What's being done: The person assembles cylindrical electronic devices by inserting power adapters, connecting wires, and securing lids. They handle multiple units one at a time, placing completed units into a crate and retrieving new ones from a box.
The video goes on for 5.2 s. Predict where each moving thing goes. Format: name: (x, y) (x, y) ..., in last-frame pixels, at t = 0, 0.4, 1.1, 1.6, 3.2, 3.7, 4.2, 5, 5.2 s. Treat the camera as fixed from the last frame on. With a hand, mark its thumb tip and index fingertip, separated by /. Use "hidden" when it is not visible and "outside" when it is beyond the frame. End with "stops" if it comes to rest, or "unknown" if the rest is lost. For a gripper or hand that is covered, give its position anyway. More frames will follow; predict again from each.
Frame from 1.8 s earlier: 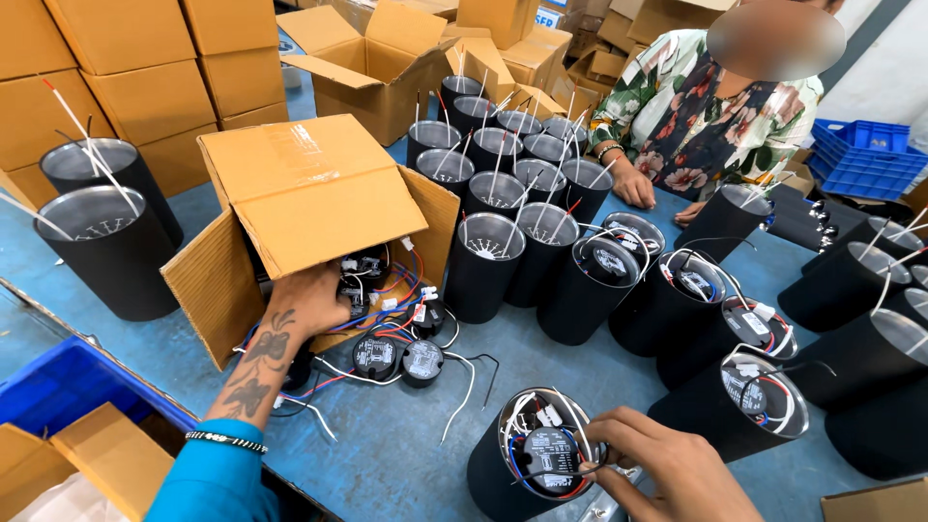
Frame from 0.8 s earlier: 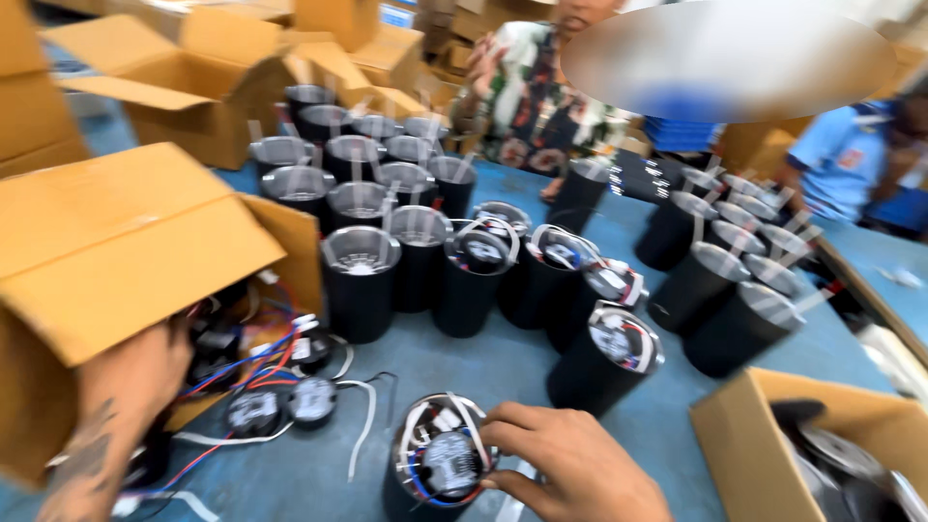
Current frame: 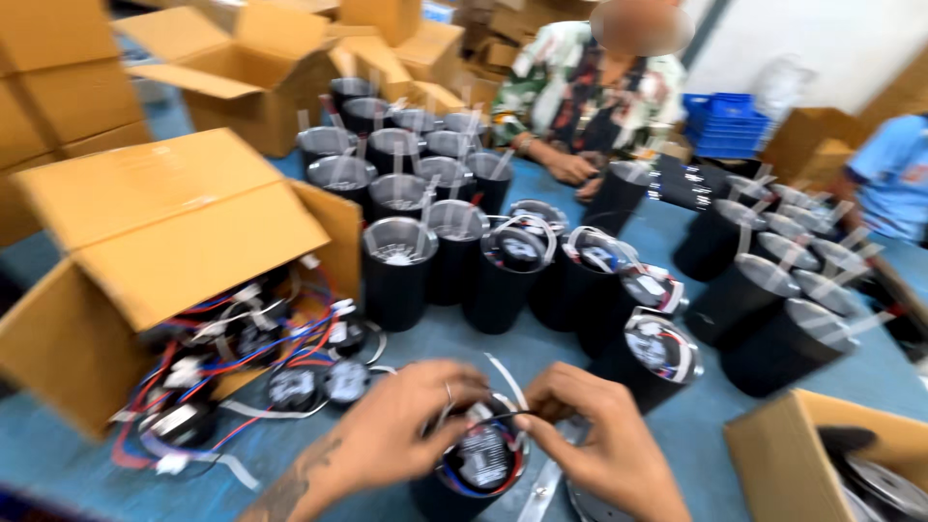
black cylindrical housing with wired driver: (467, 464) outside stops
bunch of black drivers with wires: (246, 326) (217, 332) (232, 331) (239, 323) (735, 117) (659, 267) (692, 280) stops
large bunch of black drivers with wires: hidden hidden hidden hidden hidden hidden hidden (181, 399) (151, 424)
left hand: (468, 426)/(475, 389) (248, 337)/(249, 280) (197, 334)/(195, 295) (246, 314)/(207, 294) outside/(707, 17) (708, 170)/(686, 173) (710, 214)/(710, 181) (187, 505)/(150, 367) outside/(116, 401)

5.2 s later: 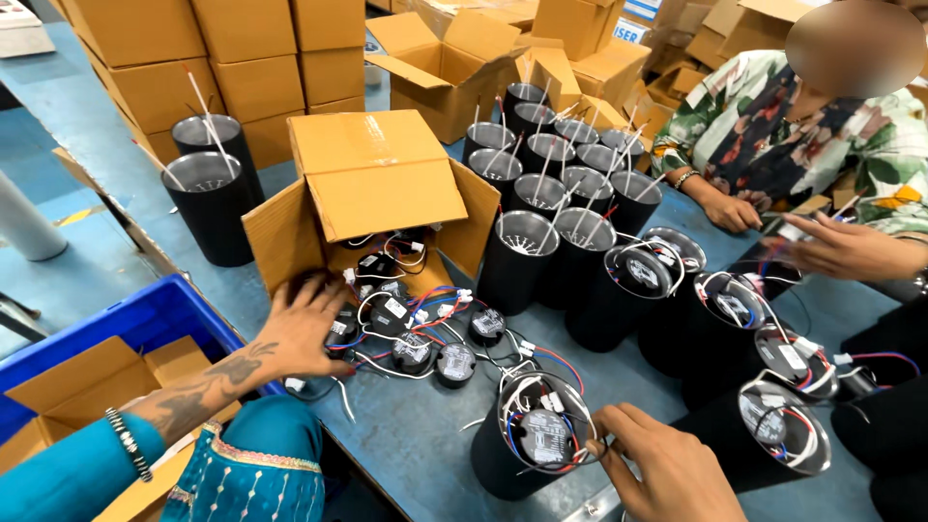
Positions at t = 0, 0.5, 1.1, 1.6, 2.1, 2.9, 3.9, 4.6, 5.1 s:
large bunch of black drivers with wires: (362, 302) (362, 305) (370, 298) (378, 296) (394, 239) (390, 249) (393, 249) (402, 255) (404, 259)
left hand: (347, 372)/(346, 281) (350, 335)/(359, 287) (347, 320)/(349, 285) (352, 309)/(354, 296) (384, 200)/(387, 190) (421, 367)/(481, 296) (402, 260)/(423, 224) (396, 244)/(403, 222) (413, 251)/(405, 239)
right hand: (590, 449)/(593, 424) (596, 457)/(589, 430) (596, 457)/(587, 428) (595, 454)/(588, 429) (593, 449)/(587, 423) (594, 449)/(588, 418) (589, 447)/(584, 422) (585, 444)/(579, 408) (583, 438)/(582, 412)

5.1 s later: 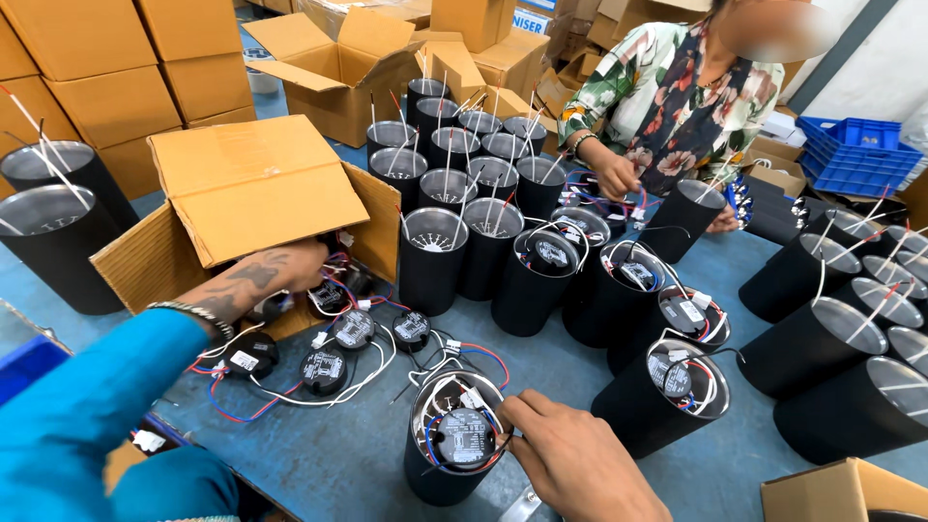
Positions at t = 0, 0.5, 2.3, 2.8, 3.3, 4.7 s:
large bunch of black drivers with wires: (312, 287) (339, 282) (623, 213) (615, 207) stops
round black driver with label: (354, 329) (354, 329) (354, 329) (354, 329) (517, 371) hidden
left hand: (318, 278)/(309, 266) (339, 217)/(321, 228) (689, 159)/(671, 156) (618, 301)/(630, 298) (511, 387)/(541, 366) (421, 367)/(411, 305)

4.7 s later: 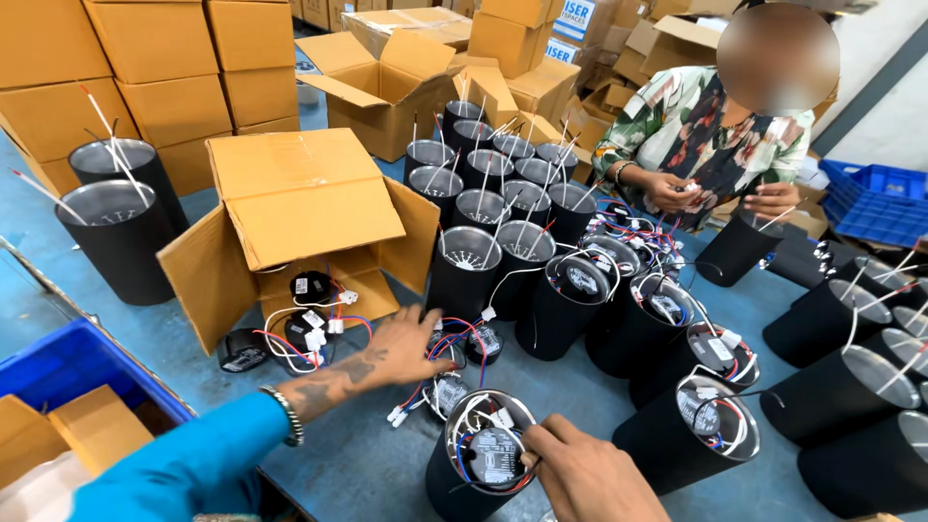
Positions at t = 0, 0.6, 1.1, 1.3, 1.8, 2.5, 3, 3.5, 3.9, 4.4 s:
black cylindrical housing with wired driver: (478, 457) (478, 457) (478, 457) (478, 457) (478, 457) (456, 443) stops
round black lid: (599, 515) (599, 515) (599, 515) (599, 515) (599, 515) (599, 515) (599, 515) (630, 515) (585, 481) (581, 483)
round black driver with label: (447, 393) (447, 394) (448, 391) (382, 368) (348, 355) stops
round black driver with label: (483, 344) (483, 344) (473, 360) (420, 344) (410, 339) (392, 328) stops
left hand: (447, 368)/(441, 310) (441, 364)/(430, 323) (416, 352)/(435, 306) (371, 272)/(392, 253) (451, 365)/(468, 350) (464, 410)/(473, 374) (488, 367)/(521, 368) (506, 371)/(531, 365) (505, 387)/(523, 380) (498, 381)/(517, 372)
right hand: (534, 462)/(527, 439) (538, 464)/(527, 438) (534, 461)/(529, 442) (538, 460)/(526, 440) (523, 444)/(524, 430) (536, 415)/(530, 422) (553, 457)/(570, 428) outside/(600, 447) (544, 453)/(562, 402) (532, 366)/(533, 350)

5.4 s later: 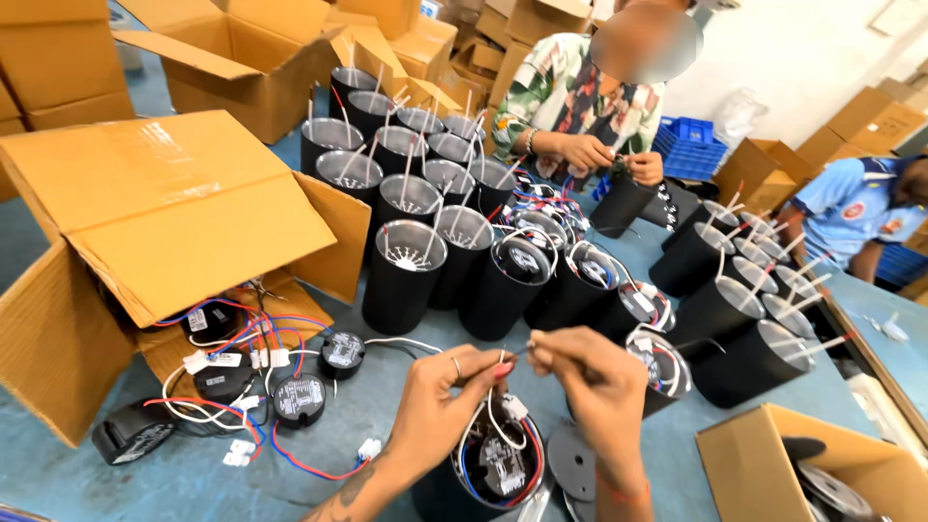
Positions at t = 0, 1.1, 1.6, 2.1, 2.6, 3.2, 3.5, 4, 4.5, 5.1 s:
round black lid: (573, 457) (573, 457) (573, 457) (573, 457) (578, 457) (573, 433) (576, 400) (560, 397) (541, 404) (533, 399)
left hand: (500, 370)/(510, 358) (498, 386)/(505, 366) (478, 375)/(489, 354) (480, 388)/(496, 373) (490, 386)/(497, 370) (510, 395)/(518, 380) (514, 408)/(531, 390) (514, 407)/(530, 388) (515, 412)/(520, 390) (530, 438)/(537, 369)
right hand: (542, 352)/(535, 332) (528, 371)/(528, 360) (510, 422)/(517, 386) (496, 435)/(492, 412) (556, 419)/(561, 403) (556, 455)/(574, 382) (612, 413)/(563, 348) (569, 432)/(568, 336) (520, 454)/(582, 329) (516, 444)/(590, 321)

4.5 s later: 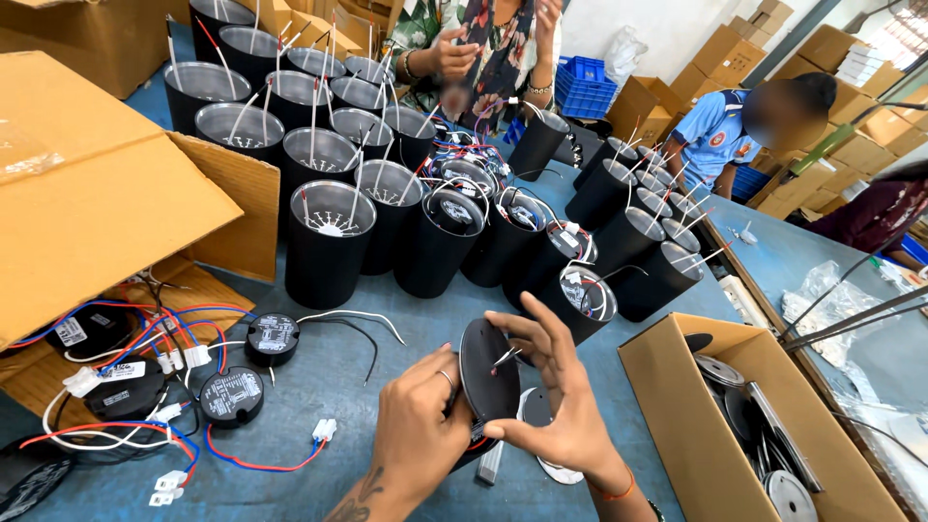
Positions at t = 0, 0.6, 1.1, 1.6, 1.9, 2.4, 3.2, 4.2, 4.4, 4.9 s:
black cylindrical housing with wired driver: (467, 442) (467, 442) (467, 442) (446, 433) (449, 437) (434, 425) (427, 436) (438, 437) (438, 441) (430, 439)
round black lid: (490, 373) (481, 373) (480, 403) (464, 400) (470, 402) (487, 393) (462, 403) (446, 411) (445, 413) (452, 423)
left hand: (467, 388)/(470, 366) (491, 417)/(489, 345) (474, 372)/(482, 367) (469, 437)/(444, 334) (464, 444)/(466, 342) (390, 441)/(419, 386) (351, 391)/(366, 303) (427, 431)/(431, 407) (425, 434)/(435, 412) (401, 376)/(405, 366)
right hand: (483, 434)/(527, 295) (476, 423)/(537, 287) (472, 457)/(491, 312) (473, 460)/(456, 346) (474, 456)/(459, 365) (463, 464)/(441, 361) (482, 456)/(434, 343) (468, 461)/(431, 350) (469, 458)/(423, 357) (482, 459)/(423, 372)

